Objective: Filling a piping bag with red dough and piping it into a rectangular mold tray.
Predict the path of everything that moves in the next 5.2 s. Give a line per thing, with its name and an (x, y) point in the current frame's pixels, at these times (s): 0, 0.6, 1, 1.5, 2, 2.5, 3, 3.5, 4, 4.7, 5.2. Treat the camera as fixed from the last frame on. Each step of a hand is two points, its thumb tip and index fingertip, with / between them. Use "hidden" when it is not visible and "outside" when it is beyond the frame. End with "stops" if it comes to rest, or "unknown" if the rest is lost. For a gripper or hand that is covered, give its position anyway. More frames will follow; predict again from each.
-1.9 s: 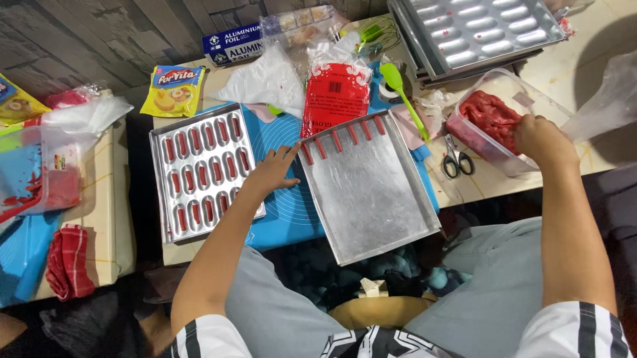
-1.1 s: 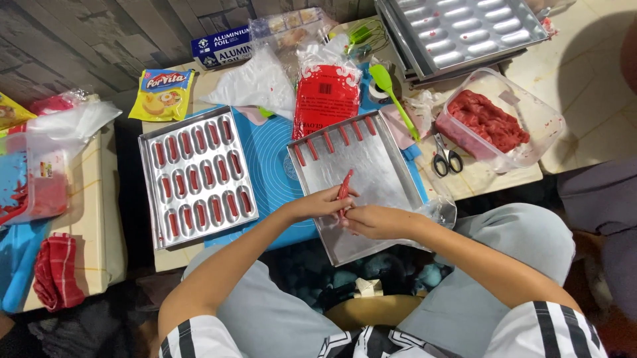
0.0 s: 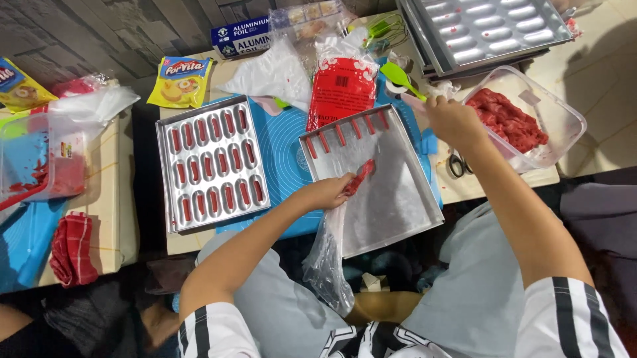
clear piping bag with red dough: (342, 196) (340, 202) (346, 182) (350, 195) (349, 200) (352, 206) (357, 203) (357, 197) (355, 201) stops
pink dough scraper: (416, 109) (439, 97) (399, 135) (351, 191) (345, 192) (343, 191) (347, 173) (348, 192) (356, 186) (357, 174) (356, 172)
left hand: (345, 199)/(353, 176) (345, 204)/(341, 192) (352, 174)/(351, 173) (357, 199)/(358, 192) (359, 224)/(358, 226) (359, 231)/(354, 231) (363, 218)/(359, 208) (360, 215)/(360, 208) (356, 211)/(362, 216) (362, 208)/(366, 207) (363, 211)/(369, 205)
right hand: (439, 108)/(437, 106) (446, 113)/(457, 98) (410, 154)/(416, 130) (373, 191)/(344, 171) (364, 206)/(333, 190) (360, 211)/(329, 190) (363, 192)/(338, 167) (373, 202)/(340, 188) (372, 199)/(342, 186) (380, 191)/(343, 174) (391, 187)/(347, 177)

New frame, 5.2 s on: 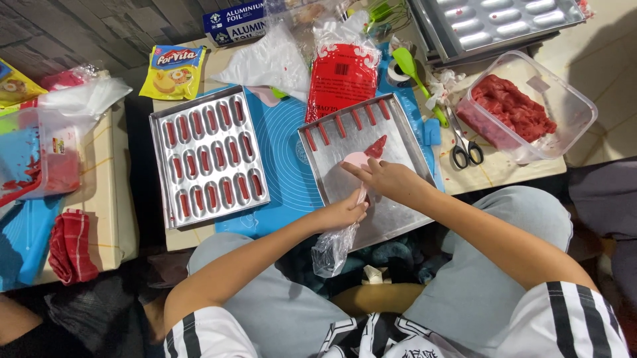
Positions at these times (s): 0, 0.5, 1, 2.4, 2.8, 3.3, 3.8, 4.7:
clear piping bag with red dough: (360, 195) (361, 194) (352, 179) (399, 184) (400, 186) (404, 182) (401, 170) (373, 188)
pink dough scraper: (357, 163) (358, 160) (413, 107) (460, 146) stops
flat rectangular metal baking tray: (368, 171) (368, 171) (368, 171) (368, 171) (368, 174) (358, 162) (368, 138) (370, 136)
left hand: (365, 202)/(370, 196) (365, 202)/(369, 199) (355, 182)/(356, 181) (299, 141)/(293, 126) (305, 150)/(299, 145) (305, 148)/(300, 139) (300, 145)/(292, 143) (302, 152)/(291, 126)
right hand: (394, 178)/(348, 168) (396, 173)/(356, 168) (420, 121)/(417, 85) (376, 143)/(371, 154) (380, 145)/(372, 157) (388, 139)/(382, 154) (369, 134)/(381, 160) (331, 155)/(338, 172)

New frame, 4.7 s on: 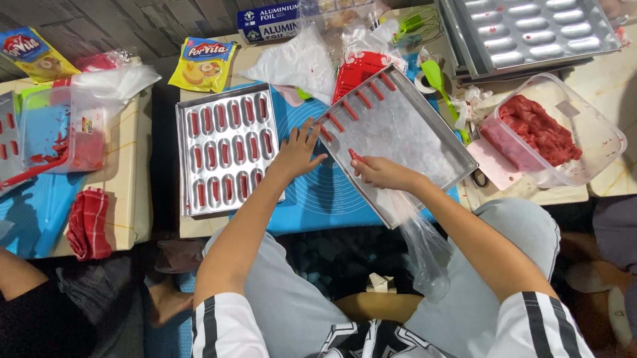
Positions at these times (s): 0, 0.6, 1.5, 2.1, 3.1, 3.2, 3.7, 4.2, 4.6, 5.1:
clear piping bag with red dough: (393, 197) (396, 203) (399, 207) stops
right hand: (354, 160)/(359, 177) (349, 168)/(367, 169) (349, 169)/(367, 171) (349, 170)/(368, 172) (351, 170)/(367, 176) (349, 170)/(366, 176) (353, 171)/(368, 175) (349, 172)/(368, 177) (352, 172)/(370, 177) (355, 172)/(370, 177)

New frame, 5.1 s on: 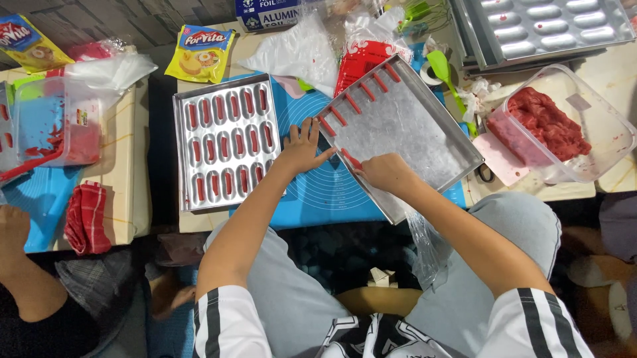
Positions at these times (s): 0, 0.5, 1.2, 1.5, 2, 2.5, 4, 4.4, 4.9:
right hand: (357, 167)/(372, 173) (359, 168)/(373, 174) (361, 172)/(373, 175) (361, 173)/(374, 176) (362, 175)/(375, 178) (363, 176)/(375, 181) (369, 176)/(378, 174) stops

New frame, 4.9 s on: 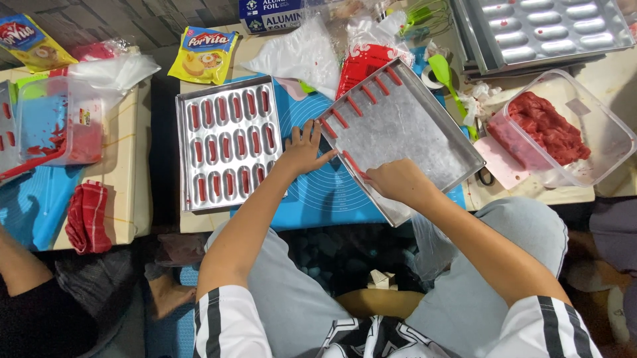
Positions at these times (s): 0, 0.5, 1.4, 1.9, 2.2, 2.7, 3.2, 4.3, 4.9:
clear piping bag with red dough: (413, 211) (415, 211) (406, 192) (414, 195) stops
right hand: (370, 177)/(373, 175) (369, 179)/(378, 179) (378, 155)/(395, 157) (365, 154)/(384, 156) (362, 150)/(381, 153) (361, 150)/(378, 154) (359, 152)/(379, 155) stops

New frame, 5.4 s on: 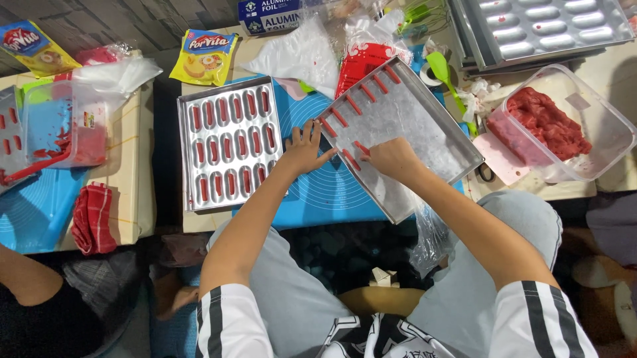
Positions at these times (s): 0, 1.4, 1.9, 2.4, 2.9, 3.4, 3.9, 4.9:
clear piping bag with red dough: (413, 195) (417, 197) (418, 198) (419, 199) (420, 199) stops
right hand: (364, 154)/(382, 159) (369, 158)/(384, 161) (366, 161)/(384, 163) (368, 161)/(386, 164) (368, 164)/(387, 168) (370, 165)/(389, 168) stops

